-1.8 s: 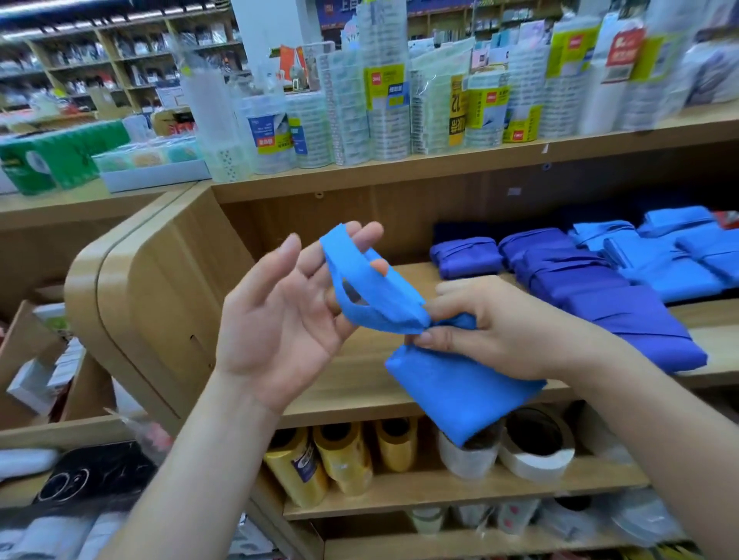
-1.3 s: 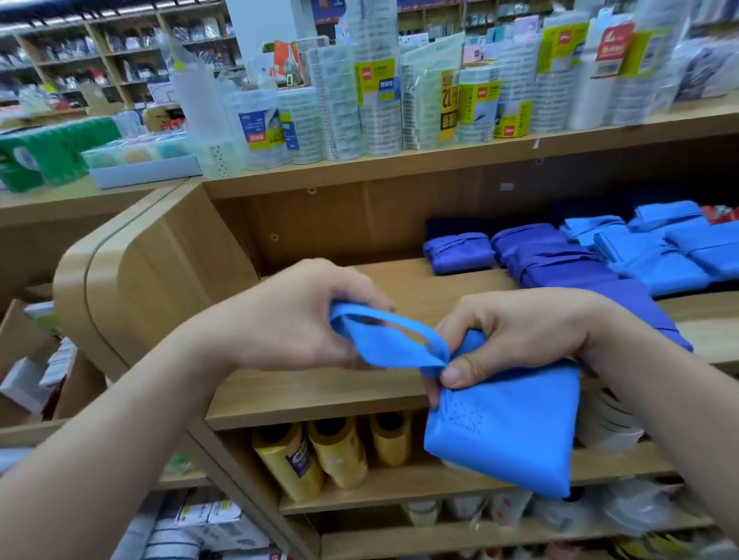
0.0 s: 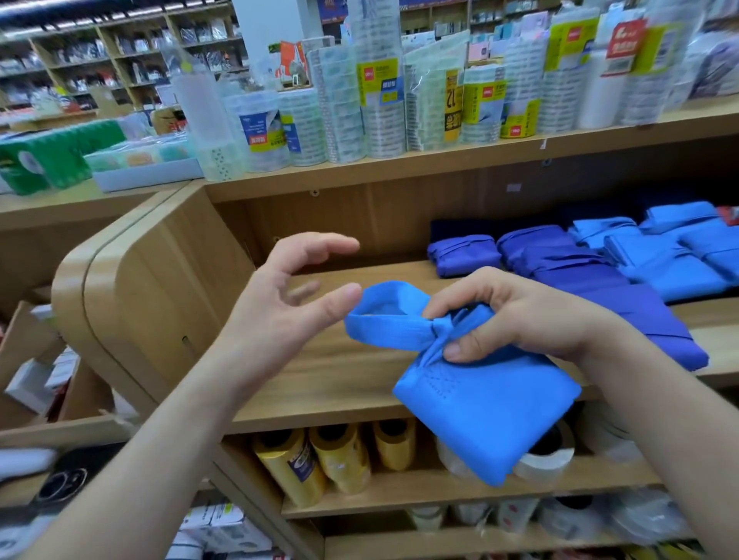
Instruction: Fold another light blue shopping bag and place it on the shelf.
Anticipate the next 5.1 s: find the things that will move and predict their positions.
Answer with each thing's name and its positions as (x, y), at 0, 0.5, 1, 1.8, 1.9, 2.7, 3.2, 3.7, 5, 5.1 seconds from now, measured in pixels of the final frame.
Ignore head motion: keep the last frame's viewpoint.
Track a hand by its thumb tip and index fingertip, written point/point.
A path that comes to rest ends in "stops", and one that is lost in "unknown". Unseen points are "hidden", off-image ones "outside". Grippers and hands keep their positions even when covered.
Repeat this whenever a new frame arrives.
light blue shopping bag: (479, 390) (491, 403) (441, 349) (421, 352) (421, 354) (445, 338) (437, 327) (460, 304) (422, 292) (415, 301)
left hand: (370, 299)/(363, 247) (357, 308)/(361, 298) (343, 266)/(404, 255) (379, 334)/(386, 307) (392, 333)/(398, 305) (457, 400)/(426, 342) (423, 331)/(393, 342) (427, 327)/(413, 326) (402, 321)/(377, 282) (418, 332)/(396, 290)
right hand: (441, 361)/(431, 344) (468, 365)/(431, 348) (443, 369)/(394, 262) (428, 347)/(422, 320) (427, 340)/(426, 307) (454, 307)/(436, 287) (423, 330)/(421, 301) (439, 304)/(470, 279) (469, 253)/(460, 260) (452, 254)/(437, 258)

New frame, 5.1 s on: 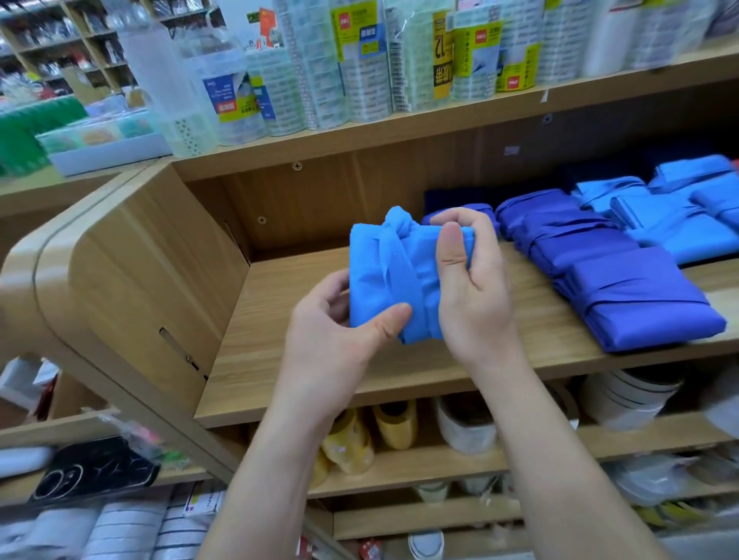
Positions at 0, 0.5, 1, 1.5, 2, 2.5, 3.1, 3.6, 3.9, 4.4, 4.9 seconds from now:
light blue shopping bag: (406, 277) (411, 337) (403, 330) (436, 334) (463, 417) (619, 462) outside outside outside outside outside
left hand: (411, 311)/(386, 267) (432, 352)/(408, 279) (415, 308)/(387, 273) (396, 301)/(413, 272) (467, 379)/(474, 331) (571, 399)/(560, 358) outside outside outside outside outside
right hand: (446, 223)/(429, 229) (414, 248)/(394, 249) (411, 307)/(430, 237) (446, 306)/(457, 272) (503, 319)/(495, 348) (687, 380)/(628, 380) outside outside outside outside outside

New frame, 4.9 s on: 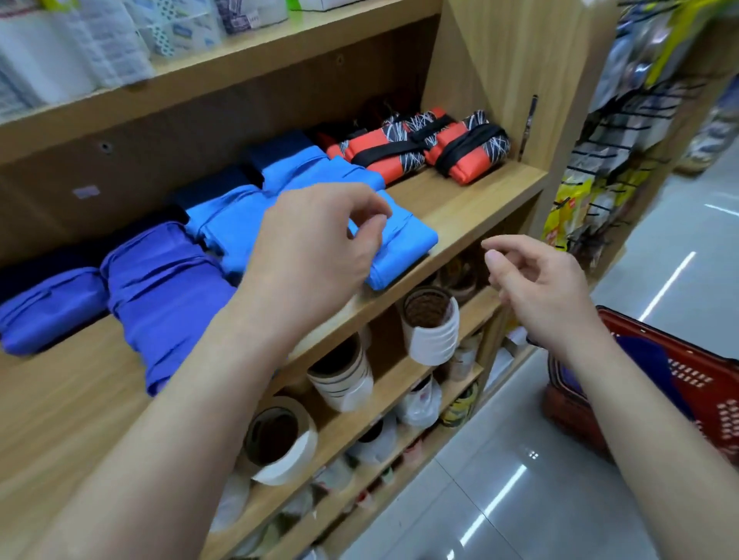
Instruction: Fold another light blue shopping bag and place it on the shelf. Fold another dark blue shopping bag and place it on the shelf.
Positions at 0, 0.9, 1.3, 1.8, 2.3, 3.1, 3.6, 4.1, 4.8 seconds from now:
dark blue shopping bag: (647, 364) (647, 364) (647, 364) (618, 390) (673, 354) outside outside (642, 360) outside
left hand: (380, 211)/(389, 210) (631, 369)/(638, 371) (619, 363)/(623, 369) (570, 398)/(568, 400) (671, 328)/(678, 334) outside outside/(729, 259) (578, 380)/(569, 394) outside
right hand: (487, 251)/(477, 244) outside outside (664, 444)/(667, 438) (679, 375)/(684, 362) outside outside (633, 289)/(650, 297) (184, 523)/(237, 522)

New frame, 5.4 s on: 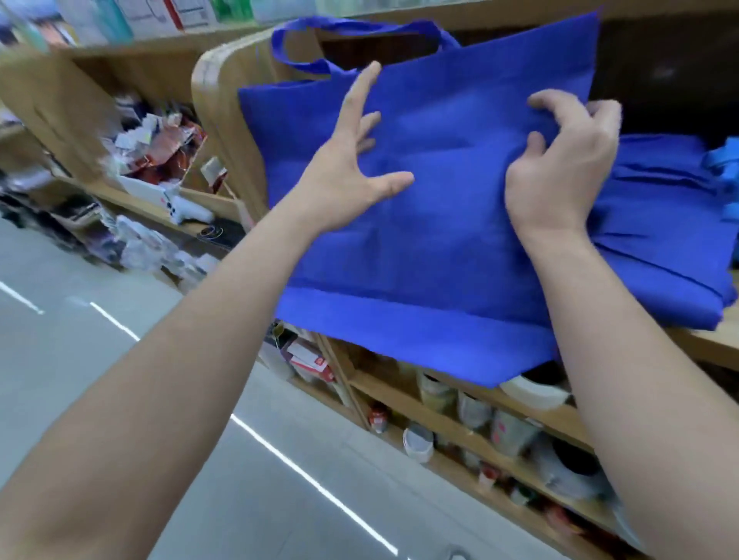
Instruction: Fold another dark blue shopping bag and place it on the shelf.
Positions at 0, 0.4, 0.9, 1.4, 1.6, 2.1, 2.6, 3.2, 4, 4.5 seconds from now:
dark blue shopping bag: (433, 208) (417, 174) (408, 176) (402, 171) (391, 166) (415, 177) (384, 176) (397, 182) (400, 192) (378, 240)
left hand: (411, 184)/(386, 82) (350, 268)/(382, 221) (363, 214)/(372, 183) (331, 226)/(369, 198) (314, 213)/(334, 226) (356, 188)/(353, 169) (313, 230)/(355, 190) (330, 244)/(359, 187) (320, 170)/(323, 158) (333, 245)/(350, 219)
right hand: (543, 138)/(537, 93) (536, 113)/(571, 45) (481, 224)/(491, 202) (433, 267)/(468, 225) (475, 238)/(459, 244) (483, 227)/(502, 208) (409, 245)/(441, 195) (414, 252)/(442, 200) (464, 182)/(515, 171) (456, 213)/(482, 128)

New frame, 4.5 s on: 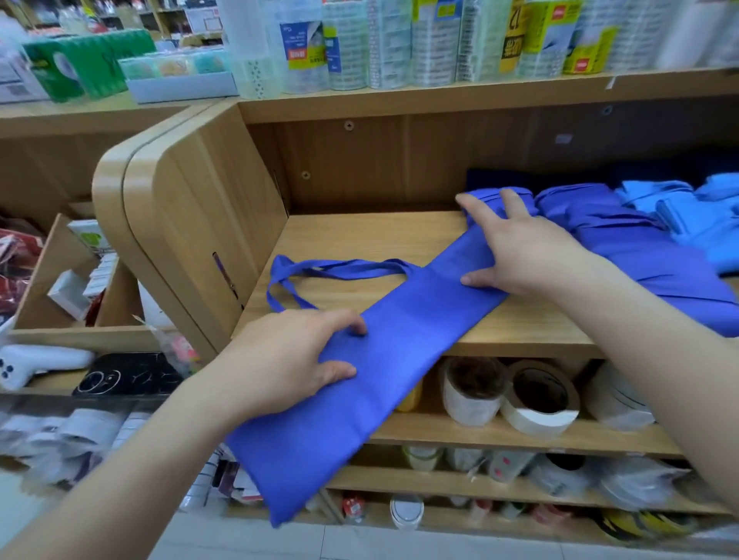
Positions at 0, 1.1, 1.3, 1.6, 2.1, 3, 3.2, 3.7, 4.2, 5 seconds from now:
dark blue shopping bag: (398, 335) (404, 310) (407, 317) (407, 328) (384, 264) (401, 304) (401, 301) (401, 271) (411, 284) (424, 290)
left hand: (360, 362)/(366, 323) (381, 284)/(363, 225) (362, 308)/(377, 241) (361, 367)/(394, 311) (366, 295)/(349, 294) (389, 400)/(408, 317) (345, 363)/(389, 314) (391, 267)/(371, 259) (426, 258)/(405, 251) (427, 294)/(420, 263)
right hand: (461, 283)/(460, 198) (419, 289)/(416, 241) (415, 290)/(414, 232) (417, 290)/(409, 295) (392, 295)/(413, 282) (389, 263)/(404, 221) (395, 263)/(402, 231) (417, 202)/(404, 228) (450, 224)/(433, 231) (406, 284)/(422, 277)

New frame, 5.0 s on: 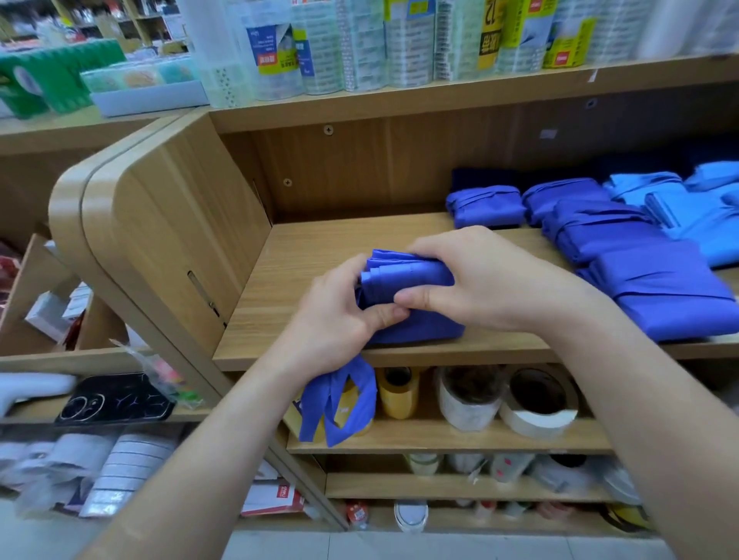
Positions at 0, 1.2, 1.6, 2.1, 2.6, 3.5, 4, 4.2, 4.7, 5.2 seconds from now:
dark blue shopping bag: (410, 300) (449, 282) (460, 276) (433, 280) (415, 269) (472, 309) (454, 307) (441, 279) (416, 265) (433, 287)
left hand: (414, 305)/(405, 271) (389, 361)/(371, 302) (347, 371)/(304, 356) (359, 327)/(401, 237) (354, 268)/(377, 187) (359, 250)/(346, 269) (303, 164)/(387, 177) (284, 127)/(401, 143) (372, 232)/(385, 238) (403, 262)/(408, 270)
right hand: (390, 296)/(408, 287) (441, 275)/(424, 249) (456, 267)/(441, 244) (444, 270)/(438, 246) (438, 296)/(377, 264) (420, 294)/(403, 291) (440, 325)/(381, 222) (427, 289)/(360, 212) (448, 272)/(421, 252) (426, 269)/(440, 234)

